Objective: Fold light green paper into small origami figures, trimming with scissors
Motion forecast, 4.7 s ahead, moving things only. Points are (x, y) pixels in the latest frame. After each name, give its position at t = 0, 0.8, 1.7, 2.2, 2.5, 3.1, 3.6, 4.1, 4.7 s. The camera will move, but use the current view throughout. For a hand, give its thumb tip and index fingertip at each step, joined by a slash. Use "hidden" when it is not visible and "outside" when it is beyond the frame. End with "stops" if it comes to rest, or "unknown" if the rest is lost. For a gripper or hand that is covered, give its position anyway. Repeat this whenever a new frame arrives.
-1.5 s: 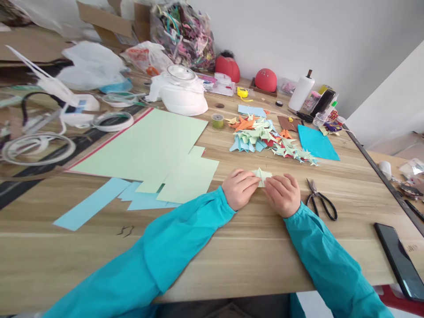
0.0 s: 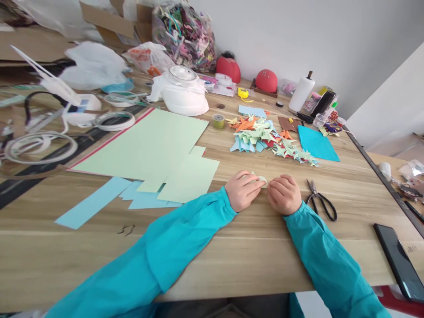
left hand: (261, 187)/(266, 188) (261, 188)/(265, 190) (254, 171)/(249, 173) (263, 183)/(257, 182) (262, 181)/(254, 182) (259, 188)/(259, 170) (263, 187)/(258, 175) (263, 182)/(257, 181) (261, 180)/(257, 183)
right hand: (269, 189)/(267, 192) (268, 191)/(261, 190) (268, 187)/(272, 173) (270, 184)/(267, 184) (268, 186)/(266, 180) (274, 182)/(274, 183) (272, 185)/(268, 184) (267, 185)/(264, 190) (263, 190)/(263, 191)

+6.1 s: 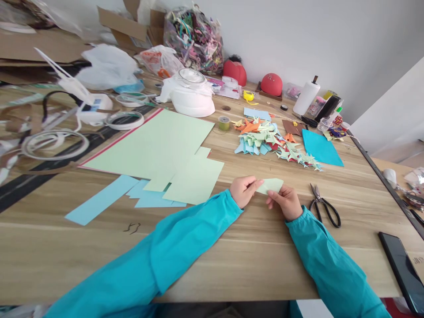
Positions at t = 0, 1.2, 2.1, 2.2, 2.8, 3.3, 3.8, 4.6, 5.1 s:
left hand: (263, 180)/(253, 194) (266, 186)/(254, 195) (269, 188)/(256, 196) (267, 187)/(256, 197) (263, 180)/(256, 196) (266, 187)/(255, 197) (266, 185)/(257, 194) (266, 188)/(269, 185) (263, 183)/(264, 190)

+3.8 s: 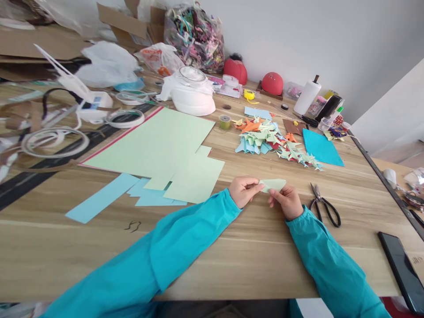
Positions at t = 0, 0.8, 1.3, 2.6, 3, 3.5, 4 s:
small folded light green paper: (273, 185) (274, 187) (274, 187) (270, 184) (270, 185) (270, 185) (264, 185)
left hand: (266, 184)/(258, 193) (267, 187)/(269, 185) (264, 182)/(264, 190) stops

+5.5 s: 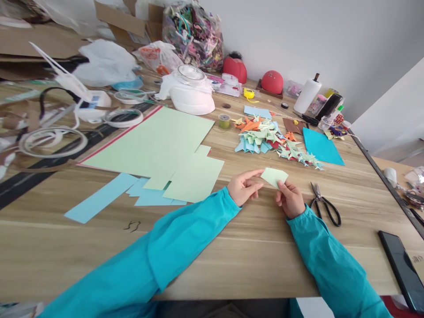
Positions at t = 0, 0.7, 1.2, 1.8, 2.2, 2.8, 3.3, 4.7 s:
small folded light green paper: (274, 178) (270, 181) (271, 183) (262, 198) (262, 197) (261, 197) (264, 197) (262, 200)
left hand: (265, 185)/(265, 170) (262, 180)/(258, 177) (261, 178)/(258, 181) (260, 186)/(266, 184) (262, 186)/(264, 178) (263, 183)/(265, 180) (262, 188)/(261, 187) (263, 187)/(260, 189)
right hand: (278, 181)/(274, 186) (282, 182)/(270, 190) (280, 184)/(270, 192) (272, 189)/(270, 187) (268, 191)/(269, 191) (269, 190)/(268, 190) (271, 188)/(270, 185) (272, 196)/(263, 193)

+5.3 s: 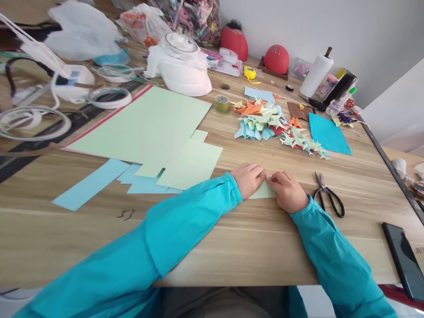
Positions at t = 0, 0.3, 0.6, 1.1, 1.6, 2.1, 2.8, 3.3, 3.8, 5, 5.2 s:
small folded light green paper: (263, 190) (263, 190) (263, 190) (263, 189) (263, 190) (266, 191) (270, 189) (273, 190) (273, 197) (268, 188) (267, 190)
left hand: (265, 178)/(262, 178) (264, 179)/(262, 178) (264, 179)/(262, 178) (263, 179)/(261, 177) (264, 180)/(264, 178) (265, 188)/(267, 182) (264, 193)/(267, 181) (276, 183)/(268, 183) (269, 184)/(266, 187) (272, 177)/(266, 182) (273, 178)/(267, 182)
right hand: (275, 186)/(265, 182) (274, 185)/(265, 182) (275, 186)/(265, 181) (276, 187)/(265, 183) (275, 187)/(265, 184) (269, 188)/(266, 180) (279, 195)/(278, 194) (202, 211)/(187, 193) (234, 242)/(221, 234) (277, 178)/(276, 179) (276, 179)/(274, 181)

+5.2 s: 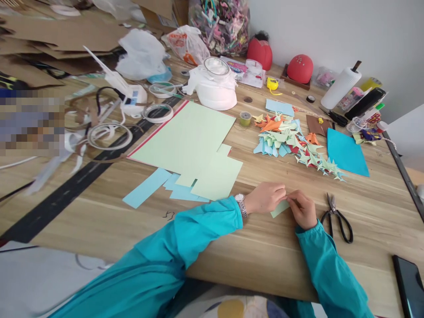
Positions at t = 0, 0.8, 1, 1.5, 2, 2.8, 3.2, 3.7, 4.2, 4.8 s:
left hand: (286, 197)/(279, 200) (285, 193)/(278, 197) (287, 195)/(279, 199) (289, 192)/(278, 196) (290, 190)/(277, 195) (291, 194)/(282, 199) (290, 198)/(280, 200) (290, 195)/(277, 199) (286, 199)/(279, 202) (285, 185)/(279, 192)
right hand: (289, 199)/(286, 200) (286, 199)/(284, 199) (285, 198)/(285, 203) (286, 195)/(286, 201) (287, 196)/(284, 199) (289, 197)/(288, 202) (283, 202)/(283, 205) (285, 199)/(283, 207) (284, 201)/(287, 212) (288, 198)/(297, 212)

